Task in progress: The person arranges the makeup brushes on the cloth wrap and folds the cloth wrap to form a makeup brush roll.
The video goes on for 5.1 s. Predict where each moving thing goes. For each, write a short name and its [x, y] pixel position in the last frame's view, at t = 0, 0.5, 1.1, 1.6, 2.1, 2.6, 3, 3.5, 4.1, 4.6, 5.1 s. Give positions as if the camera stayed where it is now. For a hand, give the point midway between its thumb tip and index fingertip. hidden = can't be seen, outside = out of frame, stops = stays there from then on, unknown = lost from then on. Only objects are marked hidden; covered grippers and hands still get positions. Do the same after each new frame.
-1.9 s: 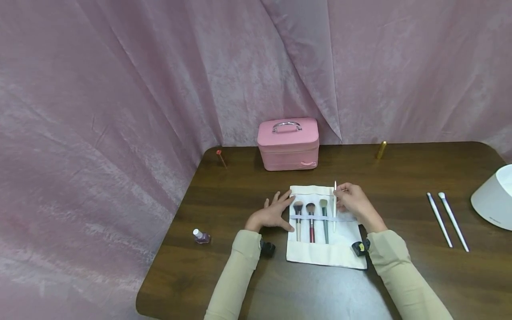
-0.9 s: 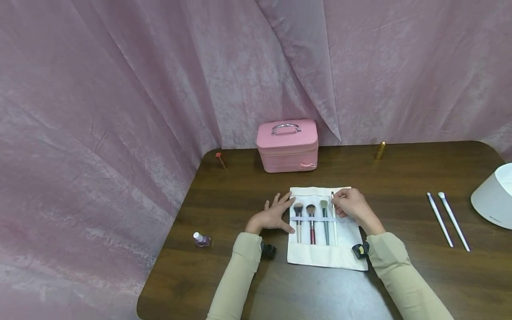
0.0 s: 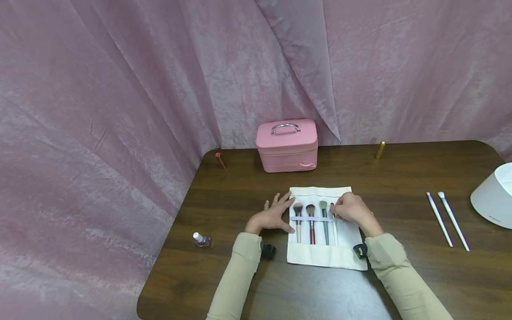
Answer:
slim lavender brush with small tip: [439, 220] [439, 220] [439, 220] [439, 220] [439, 220] [439, 201] [433, 196] [415, 188] [392, 179] [369, 181] [355, 187]
right hand: [331, 213] [331, 211] [357, 189] [405, 185] [432, 197] [436, 205] [431, 201] [406, 183] [383, 175] [363, 174] [349, 180]

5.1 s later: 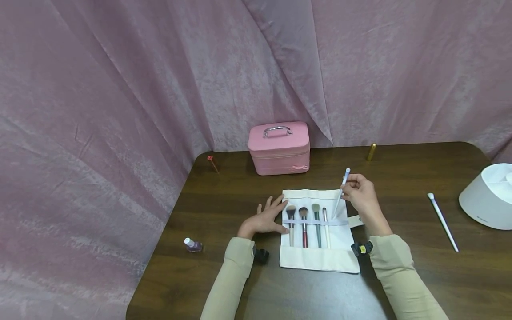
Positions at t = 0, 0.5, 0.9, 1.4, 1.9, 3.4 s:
slim lavender brush with small tip: [341, 193] [333, 197] [333, 202] [334, 210] [334, 217] [334, 230]
right hand: [341, 182] [333, 186] [331, 190] [329, 193] [329, 200] [329, 213]

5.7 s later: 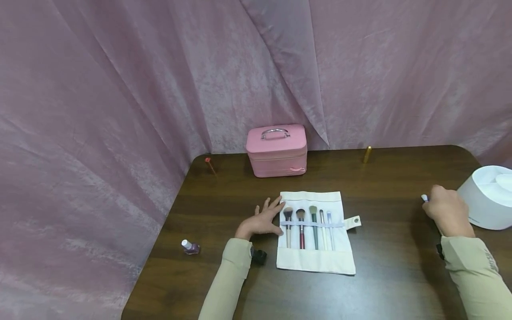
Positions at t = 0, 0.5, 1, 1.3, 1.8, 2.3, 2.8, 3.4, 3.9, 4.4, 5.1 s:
lavender brush with rounded white head: hidden hidden hidden hidden [408, 206] [385, 196] [365, 190] [349, 193] [343, 196] [340, 205] [339, 215]

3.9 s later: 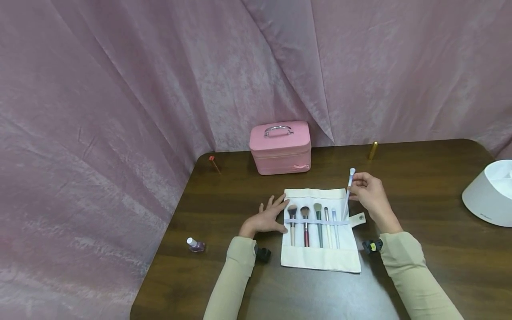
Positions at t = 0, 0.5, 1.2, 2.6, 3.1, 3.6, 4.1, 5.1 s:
lavender brush with rounded white head: [347, 194] [345, 203] [344, 213] [344, 227] stops
right hand: [347, 182] [340, 191] [339, 193] [339, 211] [340, 215] [340, 217] [337, 204] [297, 249]

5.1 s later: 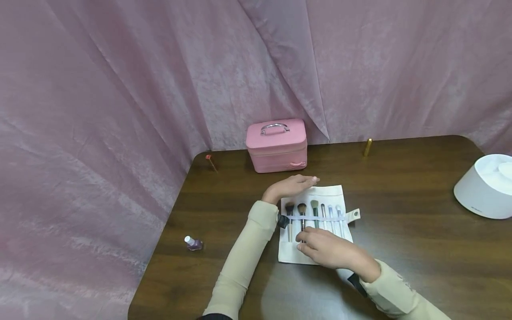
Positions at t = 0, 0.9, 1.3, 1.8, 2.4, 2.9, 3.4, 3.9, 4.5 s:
white cloth brush wrap: [315, 226] [316, 225] [318, 225] [318, 226] [315, 223] [314, 220] [315, 220] [315, 219] [315, 215]
thin white brush with dark tip: [325, 220] [324, 224] [326, 222] [328, 220] [321, 213] [317, 208] stops
slim lavender brush with small tip: [332, 223] [332, 224] [334, 222] [335, 215] [324, 206] [319, 201] stops
lavender brush with rounded white head: [341, 223] [340, 224] [341, 220] [338, 210] [325, 200] [319, 196] stops
left hand: [315, 180] [318, 187] [310, 187] [299, 190] [287, 203] [287, 216] [286, 233] [284, 237] [289, 234]
right hand: [294, 245] [291, 258] [299, 260] [316, 256] [334, 252] [342, 243] [341, 238] [341, 237] [342, 230]

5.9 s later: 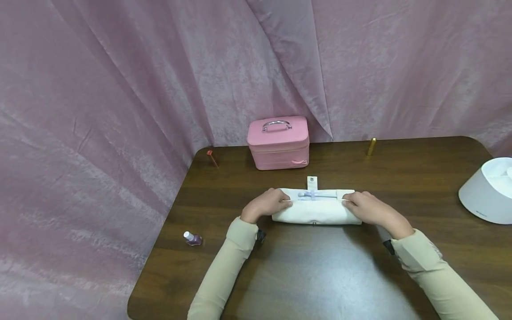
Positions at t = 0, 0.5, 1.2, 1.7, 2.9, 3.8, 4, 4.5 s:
left hand: [284, 205] [289, 205] [305, 218] [305, 221] [302, 217] [305, 204] [306, 202] [310, 210]
right hand: [343, 207] [342, 204] [341, 205] [327, 208] [330, 220] [328, 206] [325, 204] [323, 208]

